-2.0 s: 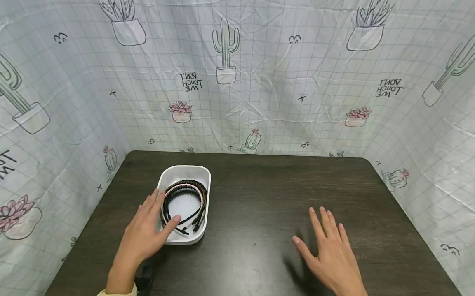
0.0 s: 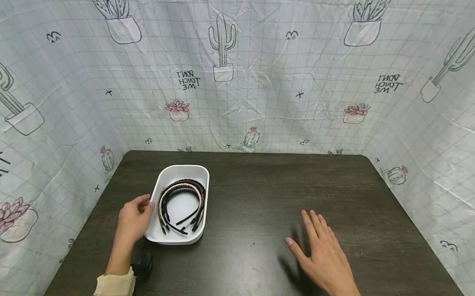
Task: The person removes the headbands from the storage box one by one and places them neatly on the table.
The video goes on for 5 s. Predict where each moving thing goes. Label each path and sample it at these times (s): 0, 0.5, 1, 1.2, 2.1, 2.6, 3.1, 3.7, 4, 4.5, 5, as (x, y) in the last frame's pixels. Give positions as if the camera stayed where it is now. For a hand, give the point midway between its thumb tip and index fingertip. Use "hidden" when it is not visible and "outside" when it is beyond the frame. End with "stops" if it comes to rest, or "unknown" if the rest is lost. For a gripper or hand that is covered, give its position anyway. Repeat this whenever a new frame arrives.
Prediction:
white plastic storage box: (178, 204) (178, 205) (178, 205) (178, 204) (185, 204) (188, 204) (191, 206) (195, 206) (198, 207) (200, 208) (202, 208)
pink headband: (183, 186) (183, 186) (183, 186) (183, 186) (189, 186) (192, 186) (195, 187) (198, 187) (201, 188) (203, 189) (206, 189)
left hand: (159, 199) (159, 201) (159, 203) (159, 203) (166, 202) (170, 203) (172, 203) (176, 204) (178, 205) (181, 205) (183, 206)

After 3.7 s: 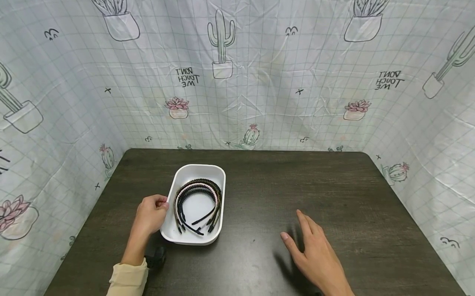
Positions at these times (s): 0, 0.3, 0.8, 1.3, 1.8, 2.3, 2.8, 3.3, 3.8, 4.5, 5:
white plastic storage box: (194, 204) (197, 205) (199, 206) (201, 206) (205, 206) (208, 207) (212, 207) (217, 208) (221, 208) (224, 208) (226, 208)
pink headband: (198, 185) (201, 186) (203, 187) (205, 187) (208, 187) (211, 188) (214, 187) (219, 189) (222, 189) (225, 188) (226, 189)
left hand: (176, 202) (178, 203) (181, 203) (183, 204) (187, 204) (189, 205) (194, 205) (198, 206) (202, 206) (205, 207) (207, 207)

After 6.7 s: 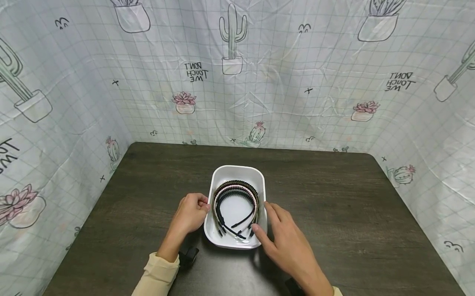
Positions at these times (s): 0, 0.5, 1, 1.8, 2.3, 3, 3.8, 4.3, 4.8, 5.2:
right hand: (267, 213) (261, 210) (256, 207) (249, 202) (245, 202) (241, 198) (237, 193) (233, 190) stops

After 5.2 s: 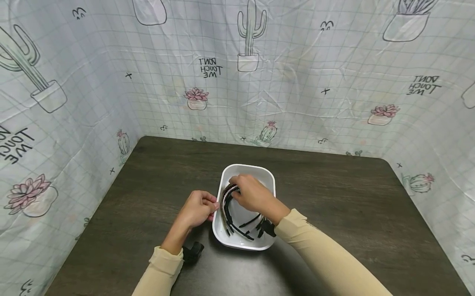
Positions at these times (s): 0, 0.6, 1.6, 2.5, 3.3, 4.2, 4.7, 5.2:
pink headband: (232, 187) (232, 187) (227, 188) (228, 189) (232, 188) (235, 186) (238, 186) (241, 183)

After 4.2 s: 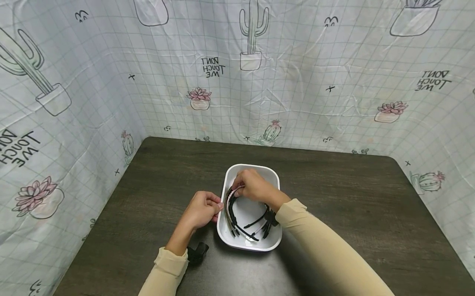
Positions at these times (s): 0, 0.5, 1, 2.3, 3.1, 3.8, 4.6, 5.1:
pink headband: (237, 188) (239, 187) (241, 183) (267, 175) (281, 176) (293, 177) (301, 180) (303, 185)
right hand: (242, 192) (243, 192) (243, 187) (265, 179) (278, 178) (288, 180) (300, 184) (301, 189)

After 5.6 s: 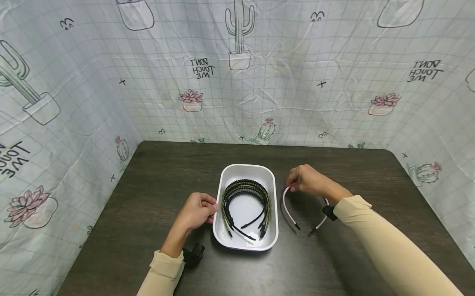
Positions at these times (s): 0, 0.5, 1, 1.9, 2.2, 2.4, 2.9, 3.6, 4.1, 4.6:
right hand: (297, 189) (297, 189) (293, 191) (291, 192) (291, 192) (291, 191) (290, 189) (289, 185) (285, 182) (277, 181)

